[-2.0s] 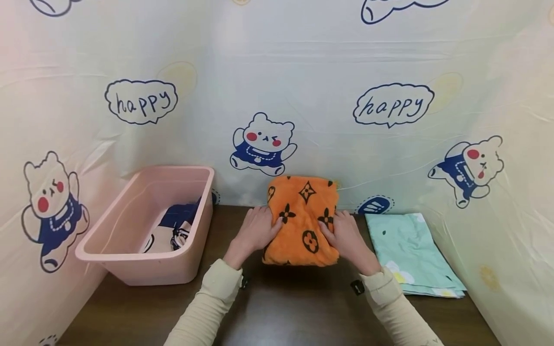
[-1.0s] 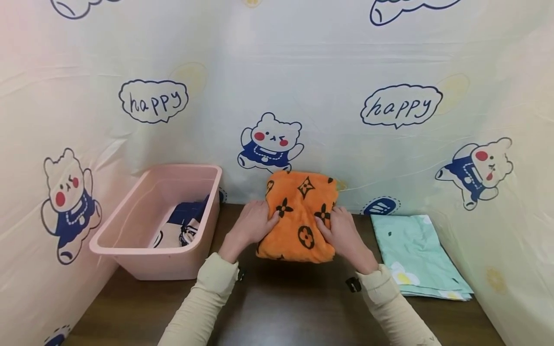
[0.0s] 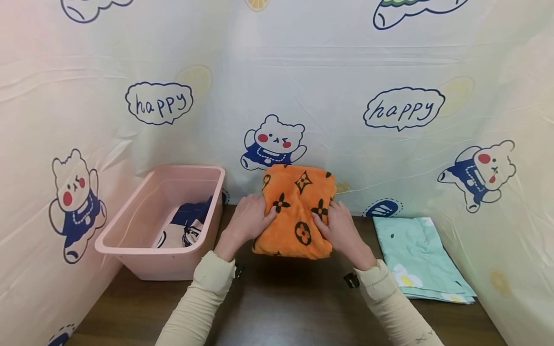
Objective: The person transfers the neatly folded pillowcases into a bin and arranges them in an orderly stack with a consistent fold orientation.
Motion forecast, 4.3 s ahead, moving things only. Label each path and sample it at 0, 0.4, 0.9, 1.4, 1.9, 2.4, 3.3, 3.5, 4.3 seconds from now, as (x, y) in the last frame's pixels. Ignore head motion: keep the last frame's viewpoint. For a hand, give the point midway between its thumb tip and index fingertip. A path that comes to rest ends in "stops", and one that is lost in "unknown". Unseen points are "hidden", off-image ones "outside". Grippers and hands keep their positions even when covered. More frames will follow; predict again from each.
orange patterned plush pillowcase: (296, 211) (294, 208) (290, 206) (286, 203) (282, 201) (279, 198) (270, 196) (267, 196) (259, 194)
left hand: (261, 210) (259, 207) (255, 204) (250, 203) (247, 200) (244, 197) (232, 196) (230, 196) (222, 191)
right hand: (311, 222) (309, 218) (305, 215) (301, 213) (298, 210) (295, 208) (286, 205) (283, 204) (273, 198)

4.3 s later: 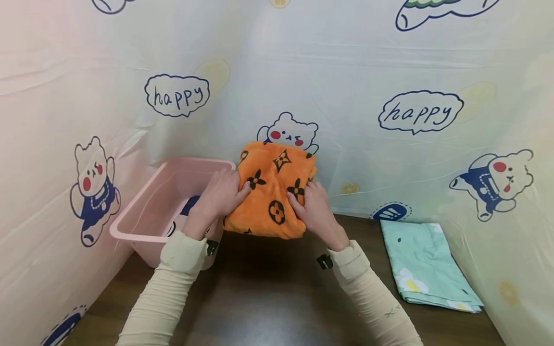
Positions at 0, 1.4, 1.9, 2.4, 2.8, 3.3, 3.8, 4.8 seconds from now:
orange patterned plush pillowcase: (271, 190) (264, 189) (261, 187) (259, 183) (254, 181) (247, 179) (241, 177) (222, 174)
left hand: (235, 186) (227, 184) (223, 185) (221, 182) (215, 181) (208, 178) (200, 175) (180, 173)
right hand: (284, 195) (276, 193) (273, 191) (272, 187) (267, 184) (262, 183) (255, 179) (236, 178)

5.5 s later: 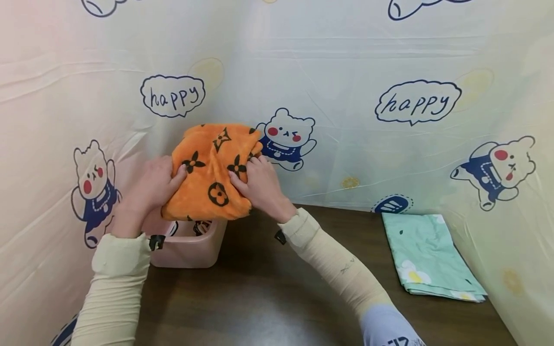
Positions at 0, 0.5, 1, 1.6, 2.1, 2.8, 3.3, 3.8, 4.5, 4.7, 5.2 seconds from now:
orange patterned plush pillowcase: (213, 171) (204, 176) (196, 179) (191, 180) (185, 183) (182, 186) (179, 192) (178, 197) (179, 199) (179, 199) (189, 209)
left hand: (170, 172) (163, 173) (157, 175) (151, 175) (146, 176) (143, 176) (145, 184) (146, 188) (146, 195) (145, 197) (156, 193)
right hand: (229, 174) (218, 180) (211, 183) (206, 186) (200, 190) (195, 191) (195, 198) (195, 203) (195, 206) (195, 205) (203, 192)

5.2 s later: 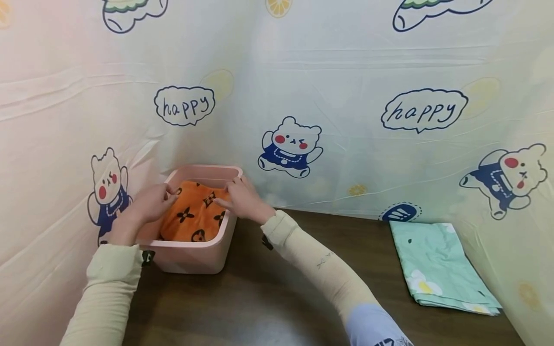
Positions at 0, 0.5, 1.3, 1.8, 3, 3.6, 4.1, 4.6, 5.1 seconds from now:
mint green floral pillowcase: (439, 266) (439, 266) (439, 266) (439, 266) (438, 261) (436, 264) (430, 274) (426, 275) (425, 276)
left hand: (167, 198) (197, 201) (305, 267) (351, 273) (394, 276) (400, 284) (394, 291) (388, 273) (386, 274)
right hand: (212, 197) (236, 214) (317, 249) (386, 263) (456, 277) (454, 279) (447, 277) (438, 274) (436, 275)

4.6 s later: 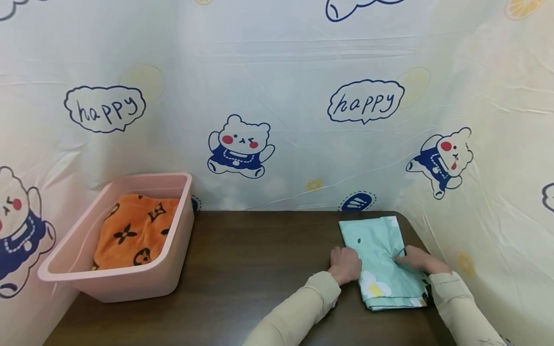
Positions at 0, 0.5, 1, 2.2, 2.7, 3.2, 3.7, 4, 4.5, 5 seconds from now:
mint green floral pillowcase: (382, 262) (381, 263) (378, 262) (357, 257) (351, 257) (347, 254) (344, 253) (342, 253) (337, 251) (333, 253)
left hand: (348, 265) (346, 266) (342, 267) (322, 252) (316, 250) (312, 244) (309, 242) (305, 242) (301, 240) (298, 240)
right hand: (393, 258) (391, 260) (389, 259) (371, 257) (365, 257) (361, 254) (359, 253) (355, 252) (351, 249) (347, 249)

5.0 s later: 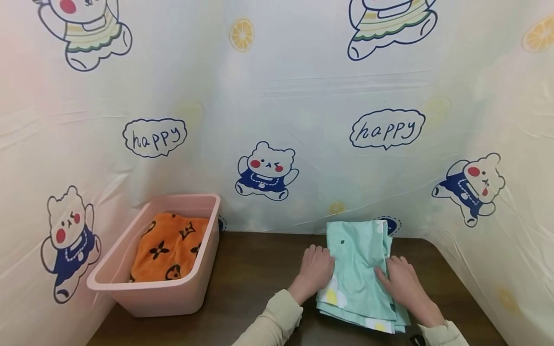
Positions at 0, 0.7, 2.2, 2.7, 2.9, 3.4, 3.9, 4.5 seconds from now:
mint green floral pillowcase: (358, 275) (356, 273) (340, 272) (337, 270) (335, 270) (330, 269) (324, 269) (319, 266)
left hand: (322, 262) (318, 259) (306, 257) (302, 255) (300, 255) (295, 253) (290, 253) (283, 250)
right hand: (373, 273) (369, 271) (355, 268) (351, 267) (348, 266) (342, 263) (336, 262) (332, 260)

